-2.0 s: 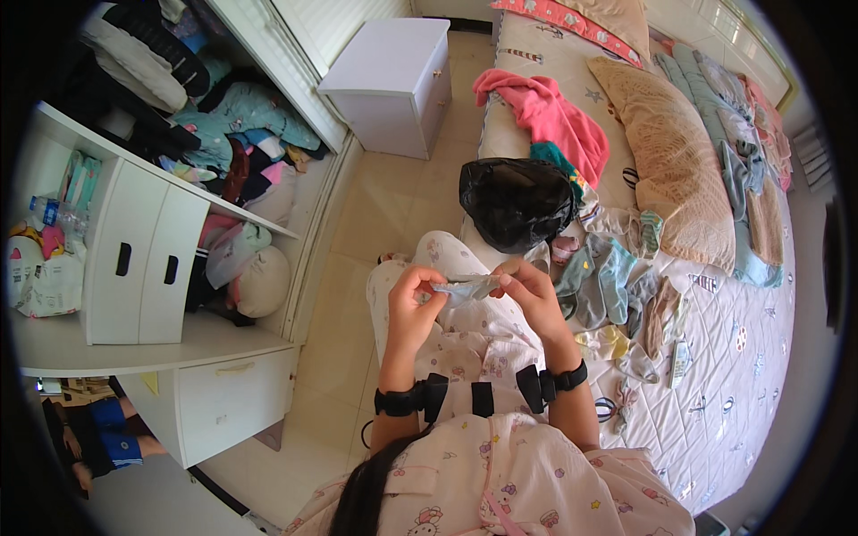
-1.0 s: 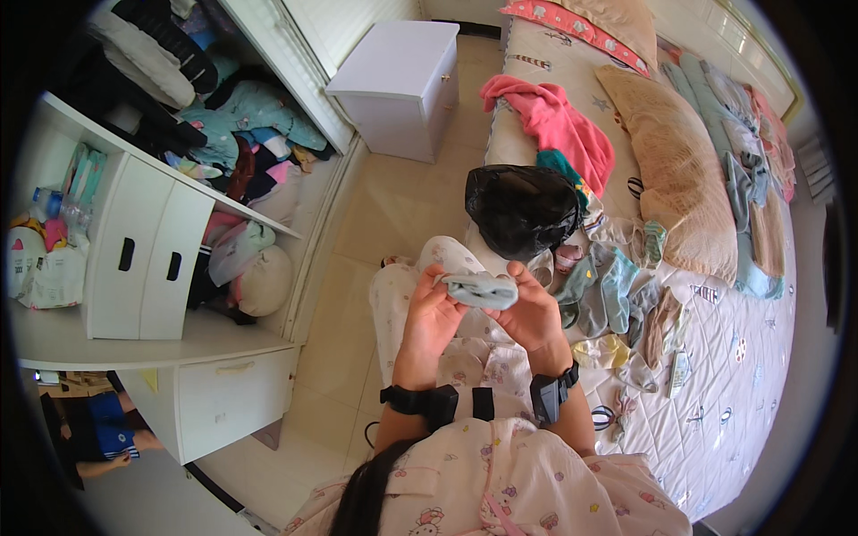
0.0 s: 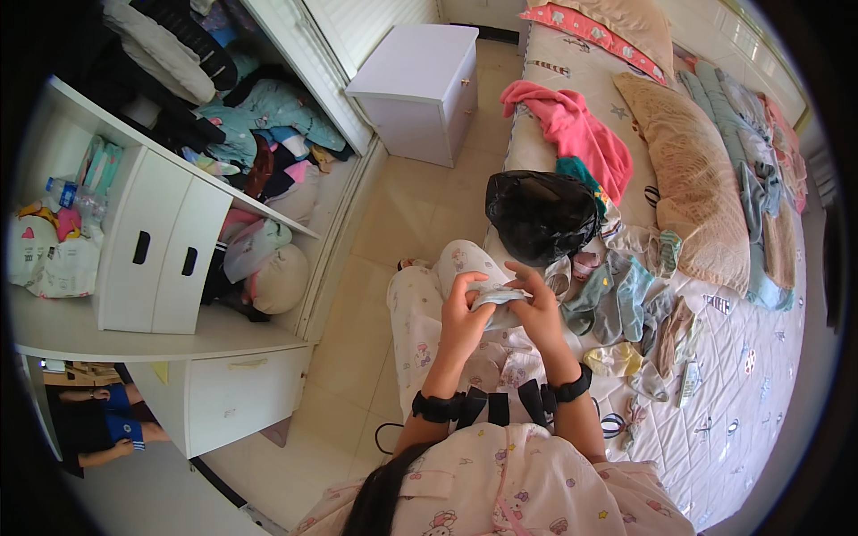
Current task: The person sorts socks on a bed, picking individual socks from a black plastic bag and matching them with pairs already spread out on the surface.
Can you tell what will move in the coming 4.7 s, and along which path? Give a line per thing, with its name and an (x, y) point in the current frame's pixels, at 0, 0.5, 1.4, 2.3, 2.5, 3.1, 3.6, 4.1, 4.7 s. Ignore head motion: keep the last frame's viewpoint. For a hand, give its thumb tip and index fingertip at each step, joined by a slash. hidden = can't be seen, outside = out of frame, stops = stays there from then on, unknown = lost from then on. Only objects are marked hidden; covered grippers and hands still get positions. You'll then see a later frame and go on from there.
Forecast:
light blue ankle sock: (496, 293) (507, 300) (501, 295) (499, 300) (500, 311) (497, 303) (496, 294) (495, 289) (485, 285)
left hand: (488, 301)/(483, 277) (499, 303)/(493, 282) (492, 299)/(484, 278) (493, 304)/(488, 272) (487, 314)/(495, 280) (479, 293)/(480, 258) (482, 293)/(479, 260) (452, 278)/(449, 267) (446, 285)/(435, 254)
right hand: (509, 303)/(507, 268) (522, 298)/(520, 269) (520, 301)/(511, 273) (517, 299)/(515, 270) (504, 311)/(506, 278) (521, 297)/(517, 285) (519, 292)/(526, 285) (551, 278)/(552, 274) (522, 295)/(528, 270)

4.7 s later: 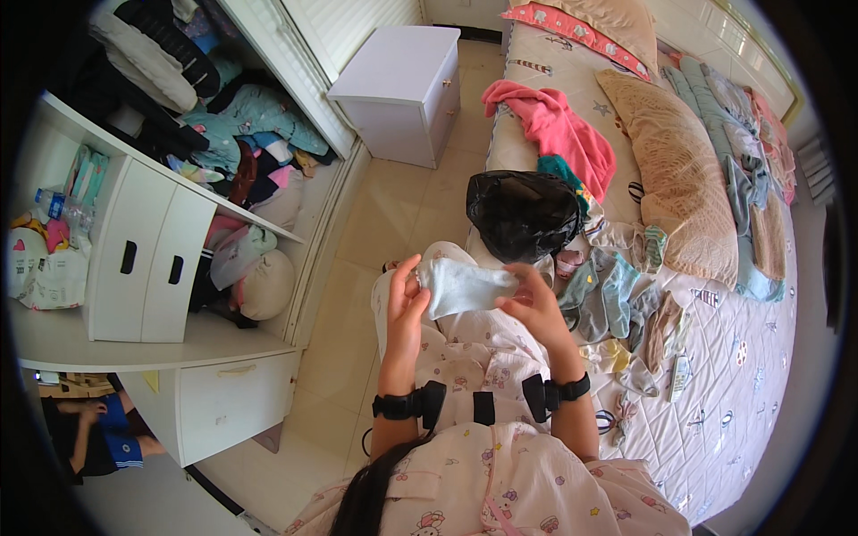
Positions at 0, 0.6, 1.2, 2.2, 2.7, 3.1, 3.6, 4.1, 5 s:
light blue ankle sock: (466, 287) (478, 290) (496, 318) (489, 305) (479, 324) (507, 318) (532, 299) (513, 286) (463, 275)
black plastic bag: (524, 214) (524, 214) (524, 214) (524, 214) (524, 214) (524, 214) (524, 214) (524, 214) (538, 193)
left hand: (427, 288)/(415, 257) (445, 299)/(418, 256) (472, 320)/(476, 296) (437, 297)/(434, 286) (430, 326)/(432, 313) (474, 327)/(479, 306) (497, 306)/(509, 287) (475, 281)/(477, 273) (440, 262)/(446, 249)
right hand: (504, 296)/(510, 271) (521, 281)/(521, 277) (517, 292)/(510, 289) (538, 282)/(533, 279) (522, 334)/(521, 313) (545, 301)/(546, 293) (587, 258)/(579, 260) (561, 265)/(554, 271) (593, 167)/(590, 161)

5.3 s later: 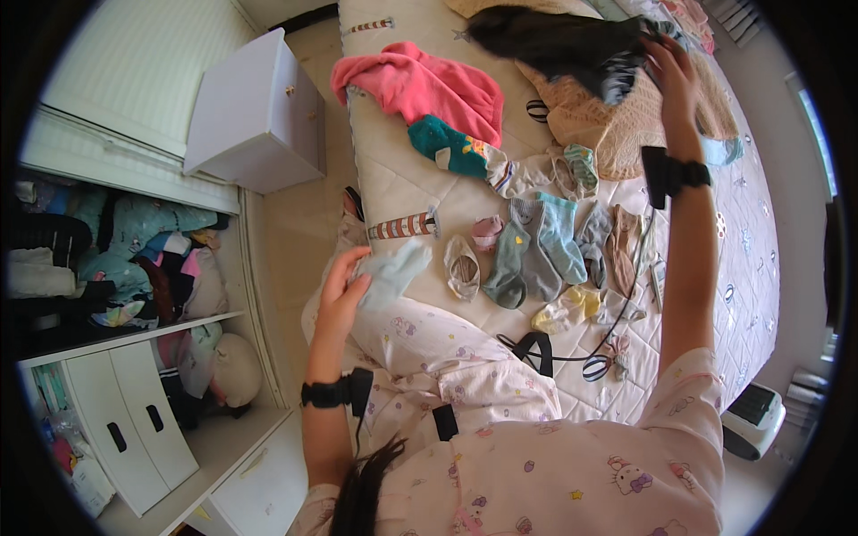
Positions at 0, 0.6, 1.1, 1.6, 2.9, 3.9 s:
light blue ankle sock: (391, 273) (428, 222) (424, 221) (409, 194) stops
black plastic bag: (570, 48) (606, 79) stops
pink sock with white lettering: (487, 232) (487, 232) hidden hidden (342, 359) (398, 349)
left hand: (359, 278)/(356, 253) (395, 230)/(392, 205) (400, 240)/(400, 230) (384, 228)/(372, 210) (322, 371)/(323, 339) (399, 406)/(378, 353)
right hand: (641, 43)/(645, 34) (619, 322)/(621, 304) (457, 245)/(450, 227) (459, 233)/(457, 214) (358, 365)/(347, 338) (423, 278)/(412, 281)

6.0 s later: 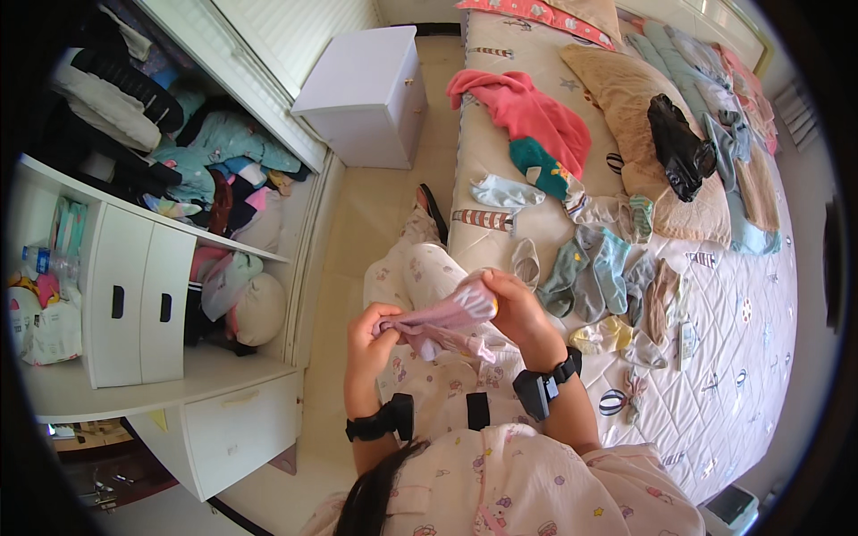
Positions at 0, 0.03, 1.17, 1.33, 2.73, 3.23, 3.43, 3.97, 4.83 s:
pink sock with white lettering: (445, 319) (445, 319) (460, 309) (460, 310) (485, 249) (500, 236) (508, 227) stops
left hand: (395, 332)/(401, 313) (396, 334)/(401, 314) (429, 319)/(435, 299) (437, 327)/(436, 304) (448, 249)/(444, 234) (472, 226)/(466, 216) (471, 221)/(466, 205) (468, 267)/(471, 259) (469, 275)/(473, 268)
right hand: (486, 273)/(473, 280) (486, 271)/(473, 279) (492, 301)/(496, 278) (496, 298)/(501, 281) (523, 243)/(515, 232) (532, 234)/(544, 218) (551, 238)/(561, 221) (634, 389)/(649, 373) (630, 416)/(635, 406)

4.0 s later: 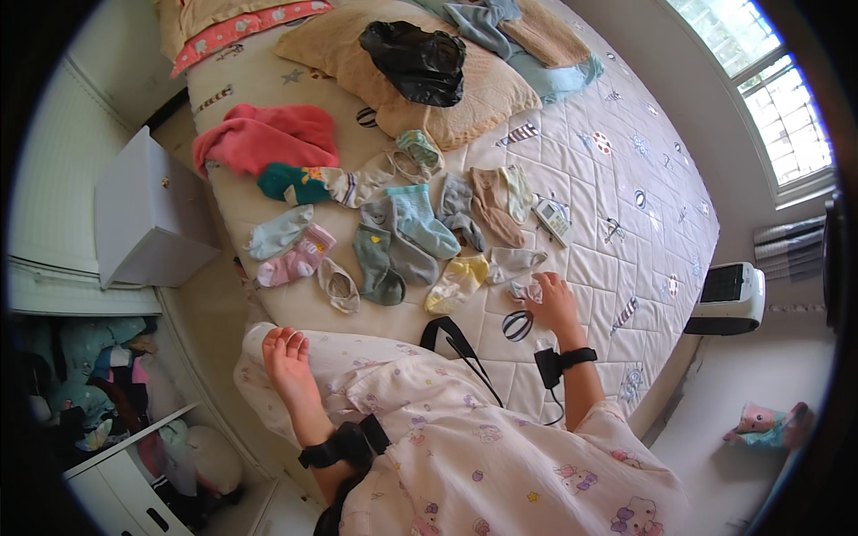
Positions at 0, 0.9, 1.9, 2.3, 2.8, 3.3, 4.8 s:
sheer pale pink and mint sock: (523, 288) (523, 288) (338, 332) (311, 351) (325, 375) (318, 385) (286, 363)
grey low-cut sock: (542, 322) (544, 326) (359, 331) (347, 342) (365, 358) (370, 378) (336, 351)
left hand: (277, 341)/(277, 330) (282, 347)/(283, 337) (334, 343)/(328, 317) (282, 369)/(289, 357) (269, 387)/(262, 363) (274, 419)/(256, 359) (264, 380)/(278, 351)
right hand: (528, 302)/(532, 278) (550, 318)/(549, 306) (349, 339)/(340, 321) (346, 345)/(333, 338) (351, 339)/(348, 345) (341, 367)/(323, 372) (332, 357)/(322, 346)

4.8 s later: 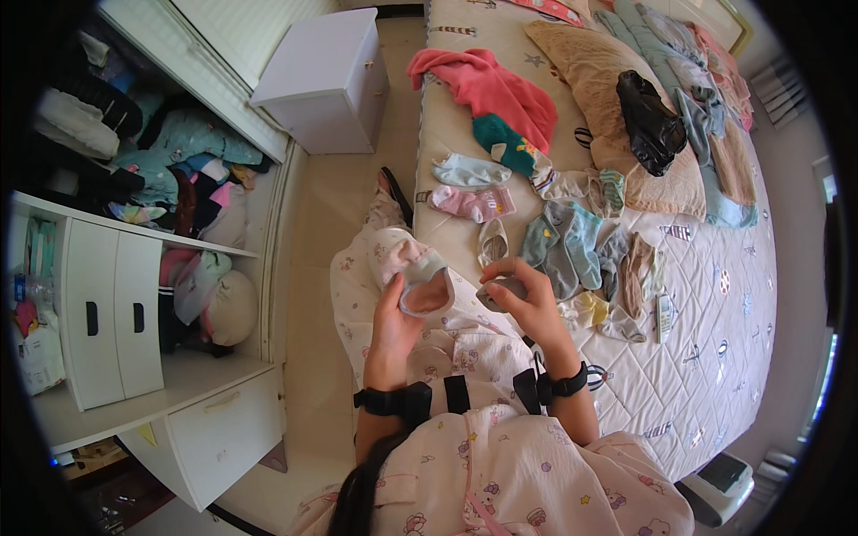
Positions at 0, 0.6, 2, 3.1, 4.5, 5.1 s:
sheer pale pink and mint sock: (418, 275) (490, 258) (608, 192) stops
grey low-cut sock: (501, 291) (518, 286) (489, 258) (447, 280) (455, 290) (456, 277)
left hand: (394, 273)/(421, 259) (443, 251)/(459, 248) (478, 266)/(487, 255) (426, 274)/(433, 273) (449, 289)/(442, 283) (432, 289)/(435, 279)
right hand: (490, 294)/(488, 280) (513, 266)/(515, 265) (499, 269)/(502, 244) (469, 280)/(475, 271) (467, 276)/(458, 279) (484, 263)/(485, 264)

